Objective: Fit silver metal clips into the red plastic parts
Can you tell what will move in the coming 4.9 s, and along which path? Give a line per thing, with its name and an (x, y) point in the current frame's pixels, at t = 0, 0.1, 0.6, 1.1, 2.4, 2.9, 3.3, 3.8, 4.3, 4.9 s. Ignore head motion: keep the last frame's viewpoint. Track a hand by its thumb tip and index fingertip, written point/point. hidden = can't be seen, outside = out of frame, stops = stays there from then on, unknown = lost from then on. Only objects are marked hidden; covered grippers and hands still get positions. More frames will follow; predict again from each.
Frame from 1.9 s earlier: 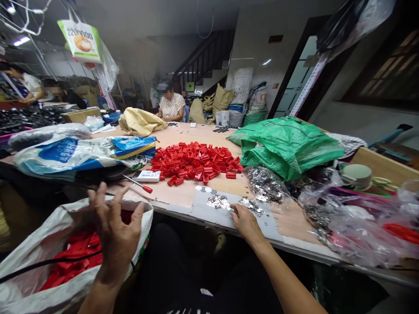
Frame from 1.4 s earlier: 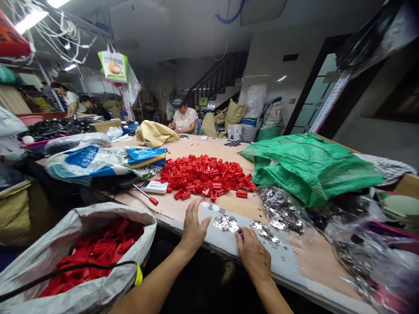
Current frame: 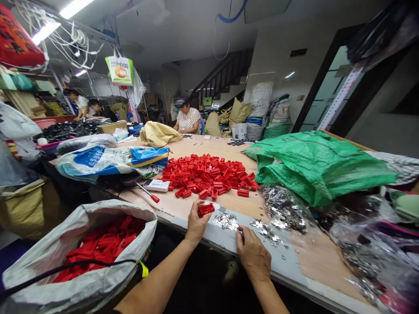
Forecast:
red plastic part: (206, 209) (206, 214) (213, 274) (195, 283) (198, 290) (199, 278) (200, 267) (201, 253) (201, 256) (201, 263)
small yellow-handled screwdriver: hidden hidden hidden (290, 243) (267, 238) (268, 239) (269, 241) (268, 240) (229, 263) (219, 265)
silver metal clip: hidden hidden hidden hidden hidden hidden hidden (256, 235) (214, 257) hidden
left hand: (211, 212)/(205, 202) (211, 219)/(204, 205) (212, 268)/(211, 271) (197, 281)/(196, 264) (194, 279)/(203, 277) unknown
right hand: (241, 232)/(239, 229) (241, 232)/(239, 229) (255, 230)/(253, 230) (275, 234)/(273, 238) (263, 236)/(262, 235) (263, 237)/(263, 238) (263, 237)/(262, 238) (259, 235)/(258, 235) (217, 257)/(215, 260) (212, 261)/(207, 266)

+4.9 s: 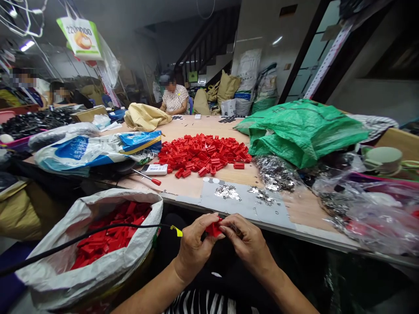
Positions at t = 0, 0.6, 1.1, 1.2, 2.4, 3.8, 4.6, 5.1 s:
red plastic part: (214, 229) (215, 226) (221, 240) (222, 240) (216, 237) (219, 221) (218, 207) (218, 201)
small yellow-handled screwdriver: (230, 227) (239, 227) (238, 236) (239, 236) (246, 194) (245, 220) (243, 209) (231, 207)
left hand: (220, 234)/(219, 218) (222, 235)/(220, 218) (226, 246)/(229, 232) (227, 248)/(229, 233) (223, 243)/(219, 231) (224, 227)/(219, 212) (222, 213)/(222, 202) (220, 207)/(225, 195)
right hand: (223, 225)/(220, 230) (225, 224)/(228, 227) (227, 236)/(233, 237) (227, 239)/(233, 240) (244, 199)/(244, 201) (231, 218)/(231, 220) (235, 208)/(233, 206) (231, 207)/(227, 205)

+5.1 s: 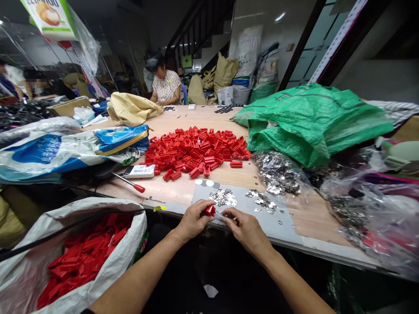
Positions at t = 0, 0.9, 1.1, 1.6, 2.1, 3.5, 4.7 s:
red plastic part: (210, 210) (211, 211) (211, 210) (206, 222) (209, 249) (169, 225) hidden
small yellow-handled screwdriver: (226, 217) (218, 217) (218, 216) (232, 226) (227, 251) hidden hidden
left hand: (213, 217)/(218, 203) (214, 218)/(218, 204) (213, 217)/(218, 204) (214, 229)/(211, 216) (203, 237)/(209, 238) (189, 246)/(193, 246) (187, 242)/(187, 233)
right hand: (225, 217)/(221, 214) (223, 218)/(218, 220) (223, 217)/(217, 218) (233, 228)/(226, 222) (223, 259)/(210, 236) (168, 235)/(173, 229) (197, 206)/(194, 205)

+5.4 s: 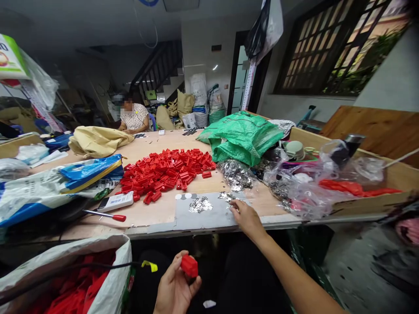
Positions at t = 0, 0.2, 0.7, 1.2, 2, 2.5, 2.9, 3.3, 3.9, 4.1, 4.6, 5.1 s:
red plastic part: (189, 266) (189, 265) (189, 247) (189, 247) (188, 254) (189, 253) (195, 267) (195, 263) (189, 251) (189, 252) (189, 251) (187, 234)
small yellow-handled screwdriver: hidden hidden (228, 206) (213, 233) (204, 248) (212, 243) (206, 251) (207, 251) (210, 220) (210, 212) (211, 198) (209, 223)
silver metal clip: hidden hidden (221, 209) (202, 239) (196, 249) hidden hidden hidden hidden hidden hidden hidden
left hand: (184, 258)/(184, 251) (185, 257)/(187, 249) (184, 244)/(185, 234) (190, 248)/(186, 232) (196, 258)/(192, 244) (195, 258)/(192, 244) (201, 269)/(204, 256) (202, 270)/(197, 255) (193, 254)/(185, 244) (194, 255)/(186, 245) (192, 251)/(184, 242) (187, 234)/(183, 220)
right hand: (230, 210)/(227, 207) (234, 206)/(232, 205) (224, 209)/(224, 211) (206, 236)/(207, 238) (199, 250)/(196, 255) (201, 245)/(205, 246) (201, 260)/(204, 255) (203, 263)/(203, 255) (216, 208)/(213, 208) (211, 206)/(210, 207) (211, 200)/(212, 202) (203, 227)/(201, 227)

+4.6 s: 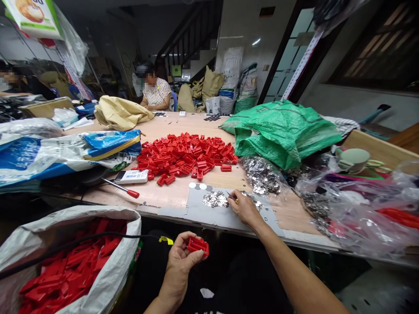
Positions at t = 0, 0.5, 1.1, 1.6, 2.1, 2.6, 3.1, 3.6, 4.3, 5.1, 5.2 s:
red plastic part: (198, 247) (200, 231) (207, 237) (212, 236) (200, 215) (201, 213) (202, 213) (199, 221) (193, 234) (107, 229) hidden
small yellow-handled screwdriver: (230, 195) (226, 224) (224, 243) (229, 234) (219, 220) (212, 219) (209, 218) (221, 219) (207, 232) hidden hidden
silver metal clip: hidden (216, 229) (214, 248) hidden hidden hidden hidden hidden hidden hidden hidden
left hand: (202, 249)/(195, 235) (201, 231)/(197, 214) (207, 238)/(205, 218) (214, 240)/(212, 220) (207, 223)/(205, 210) (206, 219)/(208, 203) (205, 218)/(209, 205) (206, 226)/(204, 216) (188, 226)/(192, 226) (158, 227)/(172, 217) (157, 230)/(169, 220)
right hand: (230, 198)/(229, 200) (219, 227)/(216, 226) (216, 250)/(214, 250) (219, 240)/(224, 241) (219, 223)/(213, 217) (216, 219)/(210, 219) (213, 220)/(209, 222) (220, 222)/(214, 219) (205, 234)/(195, 227) (125, 241)/(121, 219) (117, 238)/(112, 218)

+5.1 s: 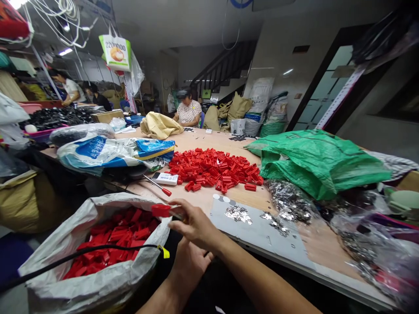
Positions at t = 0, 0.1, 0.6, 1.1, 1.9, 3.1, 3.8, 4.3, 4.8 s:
red plastic part: hidden hidden hidden (209, 216) (217, 250) (219, 259) stops
small yellow-handled screwdriver: hidden hidden hidden hidden hidden (274, 228) (282, 227) (280, 227) (277, 226)
left hand: (191, 224)/(201, 218) (188, 227)/(197, 222) (192, 241)/(196, 242) (205, 249)/(195, 228) (227, 256)/(219, 241) (227, 261)/(220, 251) stops
right hand: (172, 223)/(171, 206) (165, 221)/(162, 204) (226, 198)/(220, 194) (215, 225)/(209, 223) (280, 230)/(276, 224) (277, 230)/(275, 229) (285, 233)/(280, 232) (272, 231)/(268, 230) (276, 228)/(272, 227)

